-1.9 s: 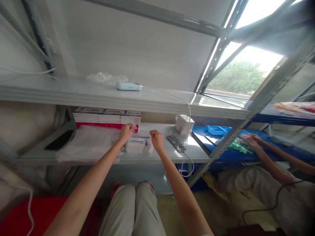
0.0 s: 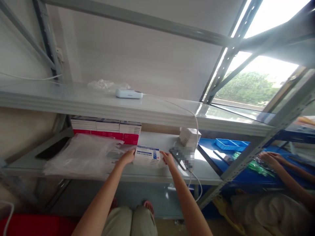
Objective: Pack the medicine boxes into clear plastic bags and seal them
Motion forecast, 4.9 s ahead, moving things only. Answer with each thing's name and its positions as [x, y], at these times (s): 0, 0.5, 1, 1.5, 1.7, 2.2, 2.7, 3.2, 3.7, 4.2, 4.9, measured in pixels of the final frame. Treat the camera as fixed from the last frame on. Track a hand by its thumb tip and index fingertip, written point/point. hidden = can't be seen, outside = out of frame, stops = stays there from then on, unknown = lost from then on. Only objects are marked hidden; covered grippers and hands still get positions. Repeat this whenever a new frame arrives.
stack of white and blue medicine boxes: [147, 156] [150, 155] [149, 156] [148, 157] [150, 156] [148, 157] [147, 159] [147, 159] [144, 155] [145, 159] [143, 148]
clear plastic bag: [147, 161] [153, 159] [154, 164] [152, 173] [154, 169] [150, 170] [141, 172] [137, 183] [140, 189] stops
left hand: [136, 154]/[138, 154] [138, 148]/[139, 148] [138, 153]/[141, 150] [138, 154]/[141, 150] [142, 149]/[145, 146] [132, 156]/[136, 153] [128, 170]/[133, 169] [140, 166]/[137, 156] [133, 154]/[134, 150] unknown
right hand: [161, 152]/[159, 157] [159, 152]/[159, 157] [159, 154]/[159, 155] [161, 157]/[159, 154] [161, 156]/[160, 151] [159, 160]/[155, 155] [160, 163]/[155, 158] [165, 173]/[161, 161] [143, 165]/[139, 146] [147, 167]/[144, 147] [142, 161]/[149, 135]

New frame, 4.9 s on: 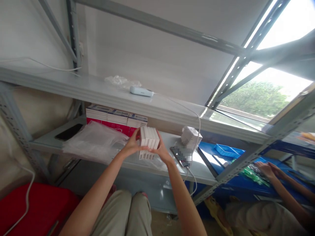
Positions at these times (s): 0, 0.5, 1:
stack of white and blue medicine boxes: [149, 140] [140, 147] [138, 148]
left hand: [148, 149]/[143, 128] [140, 155]/[135, 136] [142, 157]/[136, 138]
right hand: [149, 150]/[155, 129] [140, 156]/[145, 131] [136, 148]/[137, 134]

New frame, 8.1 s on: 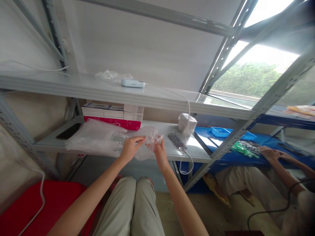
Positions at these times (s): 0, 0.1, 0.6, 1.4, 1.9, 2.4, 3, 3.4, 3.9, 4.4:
clear plastic bag: [146, 143] [145, 144] [138, 146] [147, 140] [150, 140] [149, 145] [148, 150] [147, 152] [146, 156] [148, 155]
left hand: [145, 141]/[146, 140] [143, 139]/[144, 140] [123, 124]/[121, 125] [134, 136]/[132, 136] [148, 146]/[147, 149] [139, 148]/[137, 150] [137, 155]/[133, 150] [135, 159]/[134, 151] [133, 164]/[132, 156] [132, 165]/[131, 158]
right hand: [156, 142]/[156, 136] [161, 137]/[160, 132] [167, 135]/[169, 140] [155, 146]/[154, 144] [159, 145]/[154, 144] [165, 145]/[162, 146] [161, 162]/[160, 155] [155, 169]/[155, 165] [164, 167]/[161, 162] [172, 161]/[171, 160]

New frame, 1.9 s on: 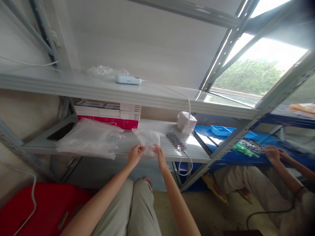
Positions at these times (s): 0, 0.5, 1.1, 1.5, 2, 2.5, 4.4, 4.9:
clear plastic bag: [148, 140] [147, 146] [145, 151] [145, 153] [144, 157] [145, 156] [146, 163] [137, 146]
left hand: [145, 147]/[144, 150] [135, 150]/[134, 152] [133, 157]/[130, 152] [131, 161]/[130, 153] [129, 166]/[128, 157] [128, 168]/[128, 159] [131, 169]/[134, 172] [109, 156]/[112, 158]
right hand: [157, 146]/[152, 145] [163, 147]/[160, 147] [159, 164]/[158, 156] [153, 172]/[152, 167] [162, 169]/[159, 164] [170, 163]/[169, 161] [143, 150]/[143, 148] [135, 132]/[138, 135]

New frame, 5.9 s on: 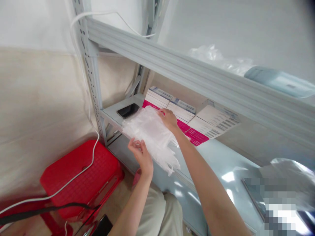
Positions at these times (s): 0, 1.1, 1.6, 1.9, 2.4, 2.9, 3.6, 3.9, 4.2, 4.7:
stack of white and blue medicine boxes: [291, 178] hidden hidden hidden [226, 180] [243, 195] [243, 195] [243, 195] [240, 190] [227, 180]
clear plastic bag: [290, 170] hidden hidden hidden [201, 155] [199, 151] [196, 171] [195, 171] [194, 168] [189, 169]
left hand: [141, 140]/[134, 139] [255, 169]/[259, 173] [252, 154]/[252, 153] [272, 152]/[271, 151] [222, 160]/[219, 160] [225, 176]/[234, 176] [214, 200]/[212, 195] [201, 174]/[199, 170] [204, 164]/[207, 156] [197, 162]/[197, 160]

